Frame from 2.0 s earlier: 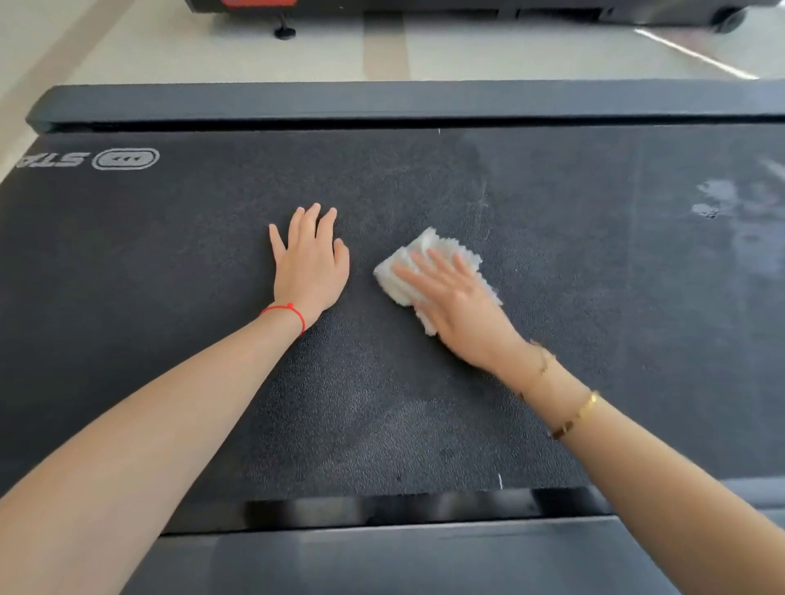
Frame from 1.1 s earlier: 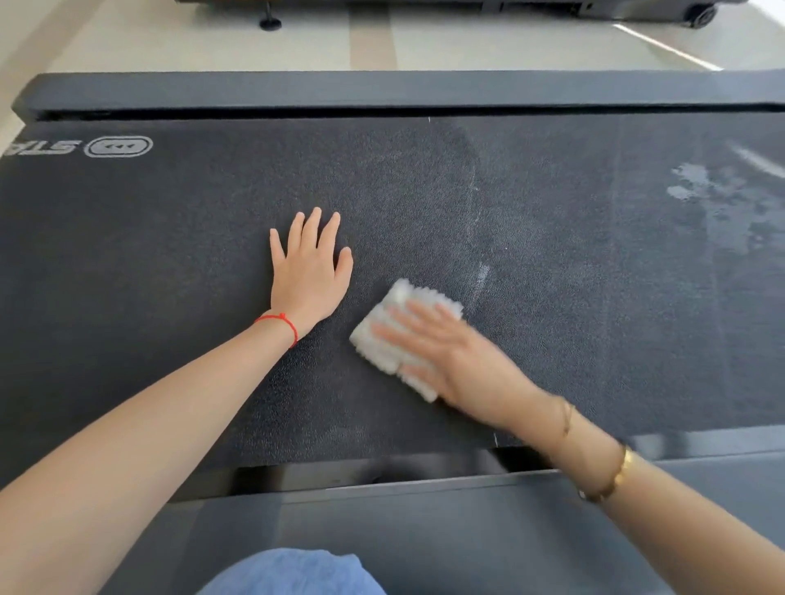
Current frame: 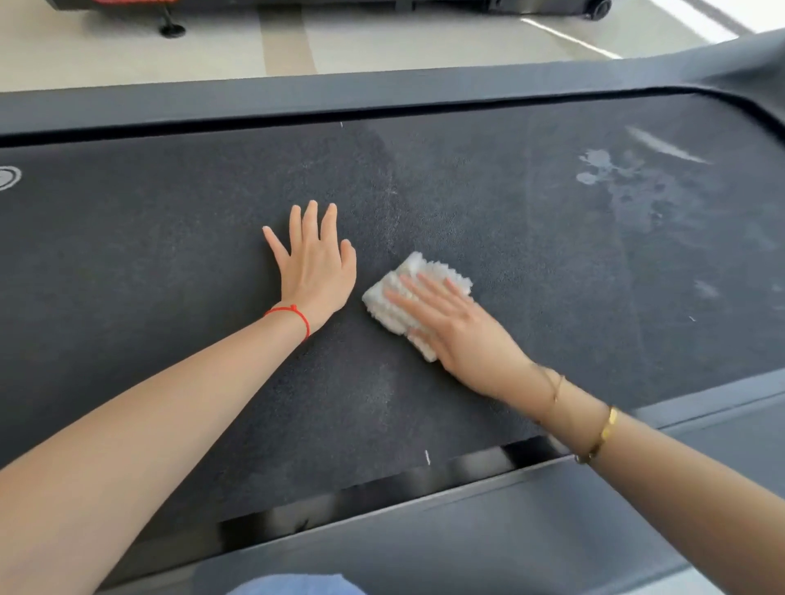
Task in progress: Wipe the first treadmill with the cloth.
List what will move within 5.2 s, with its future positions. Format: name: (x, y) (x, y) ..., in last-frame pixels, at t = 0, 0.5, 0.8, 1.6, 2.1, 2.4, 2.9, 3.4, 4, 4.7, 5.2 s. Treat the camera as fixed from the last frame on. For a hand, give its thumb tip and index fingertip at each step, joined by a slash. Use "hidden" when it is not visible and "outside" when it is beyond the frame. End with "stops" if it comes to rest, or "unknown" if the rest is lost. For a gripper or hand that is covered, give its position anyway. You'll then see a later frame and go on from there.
white cleaning cloth: (416, 299) (411, 219) (416, 139) (404, 217) (418, 305) (440, 293) (440, 361) (441, 388) (485, 310) (540, 197) (519, 156)
left hand: (341, 241)/(328, 205) (345, 236)/(328, 203) (347, 234)/(328, 203) (340, 236)/(325, 202) (342, 235)/(327, 203) (344, 237)/(329, 206) (342, 238)/(327, 208) (345, 239)/(329, 210) (353, 252)/(338, 219) (425, 236)/(404, 202) (425, 243)/(400, 214)
right hand: (420, 320)/(398, 285) (415, 235)/(394, 206) (404, 153)/(397, 129) (410, 238)/(379, 217) (424, 331)/(386, 302) (450, 309)/(422, 284) (452, 386)/(414, 355) (451, 417)/(412, 380) (476, 338)/(453, 300) (525, 212)/(516, 184) (515, 173)/(502, 152)

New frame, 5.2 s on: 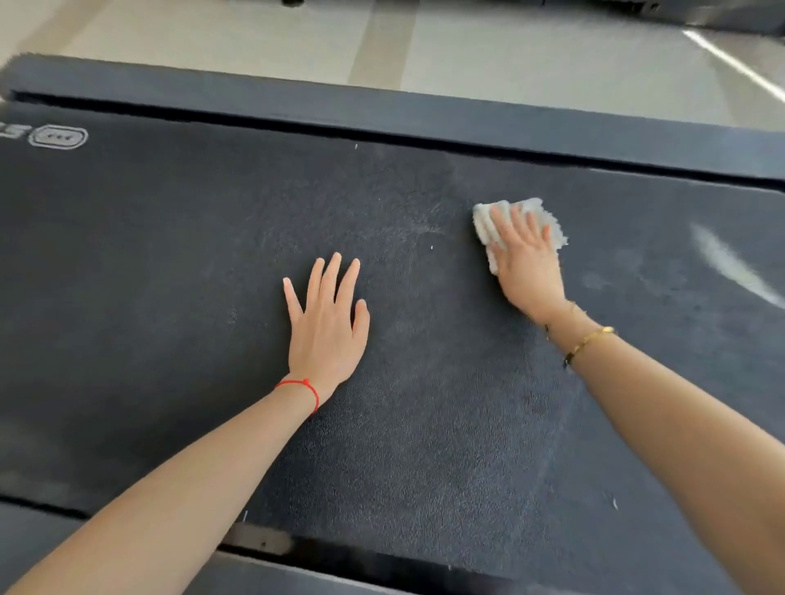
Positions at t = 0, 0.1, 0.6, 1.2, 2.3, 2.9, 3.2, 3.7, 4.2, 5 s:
white cleaning cloth: (518, 229) (514, 207) (498, 177) (497, 269) (466, 405) (500, 417) (480, 413) (578, 384) (641, 432) (631, 458)
left hand: (358, 299)/(351, 261) (358, 300)/(351, 260) (359, 294)/(352, 257) (354, 296)/(349, 260) (344, 330)/(344, 292) (343, 331)/(343, 291) (342, 333)/(343, 293) (342, 334)/(341, 295) (342, 335)/(341, 296) (427, 351)/(424, 304)
right hand: (504, 247)/(502, 219) (494, 216)/(497, 191) (479, 190)/(480, 163) (482, 282)/(475, 247) (462, 430)/(446, 382) (493, 446)/(475, 396) (466, 437)/(452, 386) (556, 396)/(555, 352) (617, 442)/(614, 396) (604, 474)/(601, 420)

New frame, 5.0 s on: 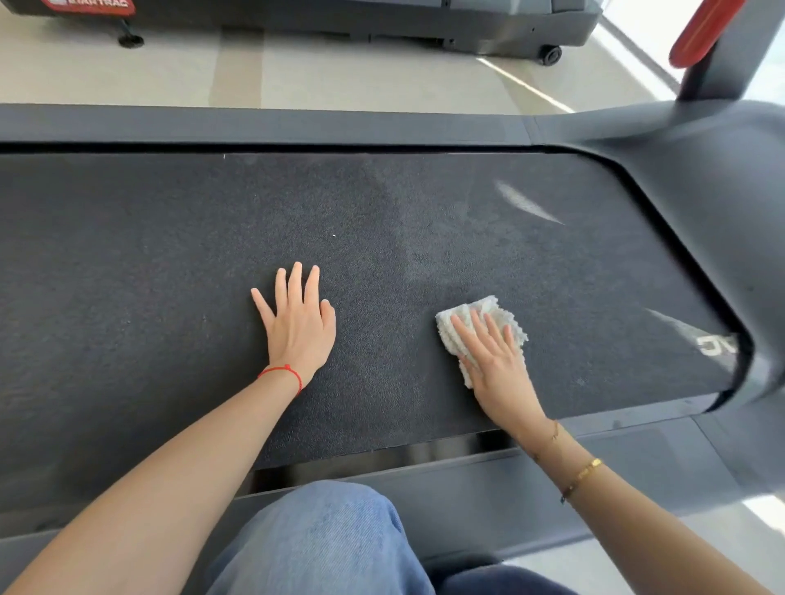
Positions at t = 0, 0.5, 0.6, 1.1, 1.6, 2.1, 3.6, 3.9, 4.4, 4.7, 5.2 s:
white cleaning cloth: (481, 334) (441, 234) (402, 248) (390, 205) (426, 167) (435, 176) (476, 299) (447, 382) (551, 307) (520, 340) (500, 267)
left hand: (322, 302)/(311, 266) (322, 302)/(311, 270) (322, 303)/(311, 270) (324, 300)/(312, 269) (325, 297)/(312, 267) (323, 298)/(311, 268) (322, 301)/(311, 269) (322, 305)/(314, 276) (397, 297)/(387, 265) (415, 293)/(403, 264) (415, 293)/(401, 269)
right hand: (468, 353)/(456, 314) (424, 246)/(424, 217) (392, 267)/(380, 235) (383, 218)/(369, 194) (411, 172)/(413, 155) (427, 189)/(417, 166) (466, 318)/(452, 284) (444, 409)/(422, 374) (544, 327)/(532, 289) (522, 364)/(501, 332) (491, 285)/(478, 258)

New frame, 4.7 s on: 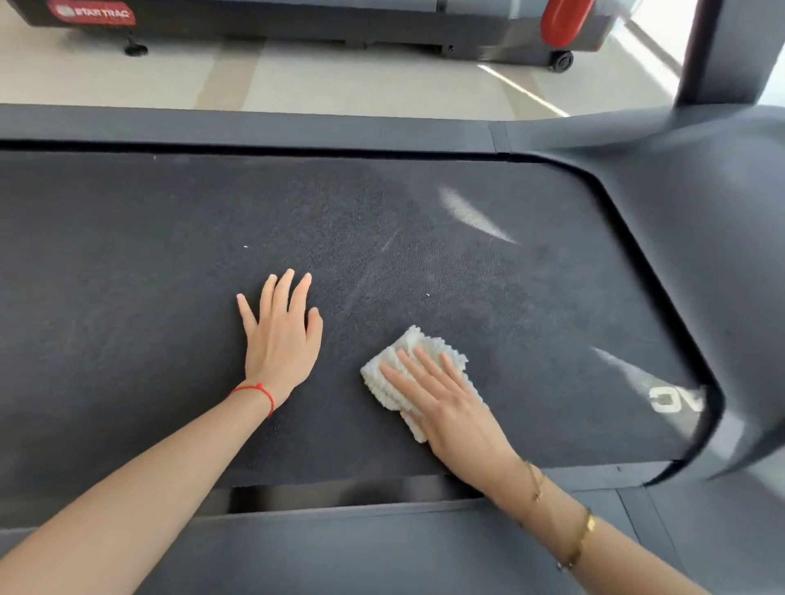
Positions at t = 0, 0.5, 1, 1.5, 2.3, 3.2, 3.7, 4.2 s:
white cleaning cloth: (415, 373) (414, 286) (430, 224) (428, 182) (437, 212) (446, 321) (413, 411) (460, 402)
left hand: (310, 310)/(303, 276) (311, 310)/(303, 283) (314, 298)/(303, 264) (315, 297)/(303, 262) (313, 298)/(301, 264) (315, 299)/(303, 264) (315, 304)/(304, 271) (374, 311)/(365, 274)
right hand: (416, 403)/(390, 362) (401, 306)/(389, 274) (413, 232)/(410, 211) (412, 188)/(409, 171) (430, 227)/(420, 200) (449, 341)/(427, 308) (419, 436)/(383, 400) (457, 432)/(428, 388)

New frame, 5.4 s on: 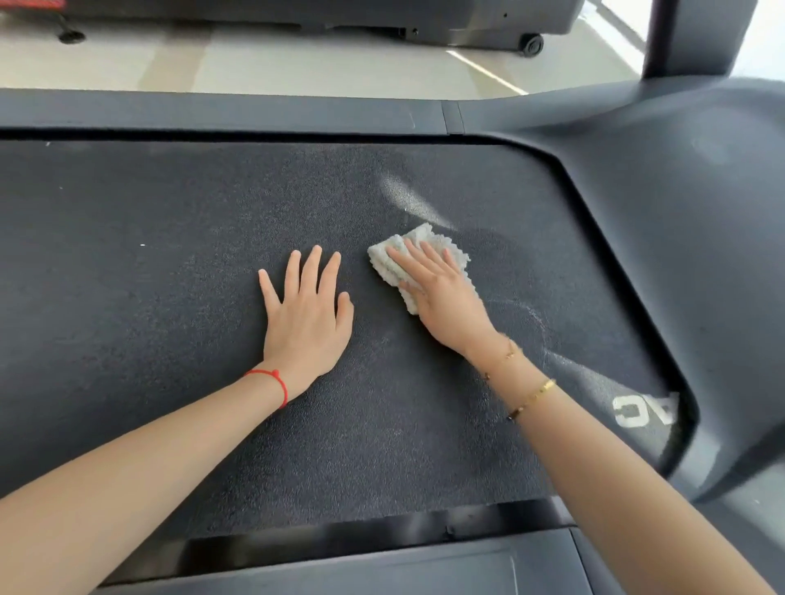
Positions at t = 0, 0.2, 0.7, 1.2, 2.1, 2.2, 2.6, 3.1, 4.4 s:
white cleaning cloth: (418, 260) (491, 209) (371, 168) (487, 186) (488, 297) (494, 320) (539, 311) (539, 245) (528, 288)
right hand: (407, 281)/(392, 246) (477, 224)/(466, 199) (372, 185)/(350, 161) (475, 203)/(469, 176) (482, 326)/(463, 286) (490, 347)/(469, 306) (527, 333)/(515, 292) (516, 248)/(515, 226) (517, 310)/(502, 273)

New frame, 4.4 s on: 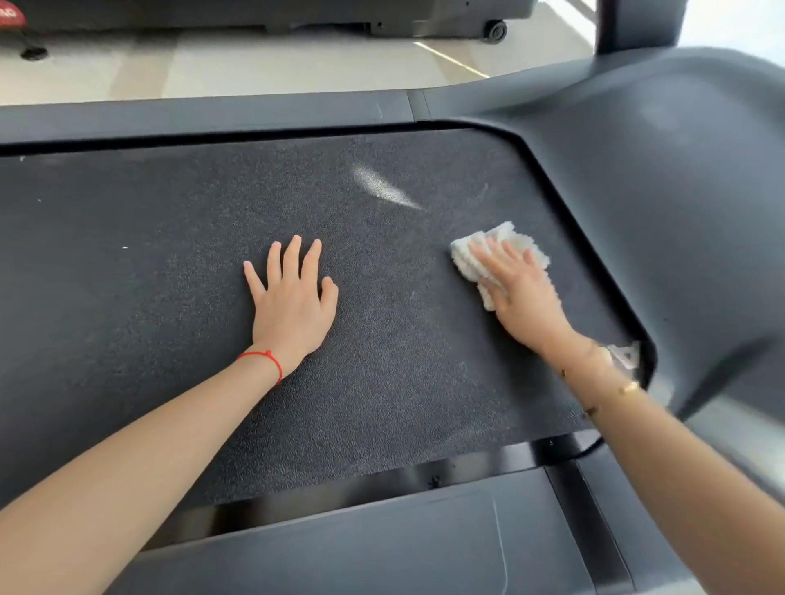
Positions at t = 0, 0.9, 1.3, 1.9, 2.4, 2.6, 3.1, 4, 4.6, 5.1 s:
white cleaning cloth: (499, 259) (458, 398) (576, 326) (553, 273) (507, 265) (454, 288) (518, 281) (325, 287) (317, 281) (407, 262)
left hand: (324, 280)/(312, 243) (325, 299)/(314, 260) (324, 305)/(313, 266) (324, 304)/(313, 266) (324, 304)/(313, 267) (324, 304)/(314, 267) (325, 303)/(315, 267) (218, 338)/(206, 296) stops
right hand: (491, 281)/(474, 247) (451, 428)/(424, 374) (544, 338)/(551, 298) (526, 281)/(530, 249) (486, 280)/(483, 245) (439, 309)/(425, 267) (498, 297)/(496, 256) (325, 313)/(302, 281) (312, 308)/(290, 273) (389, 282)/(380, 247)

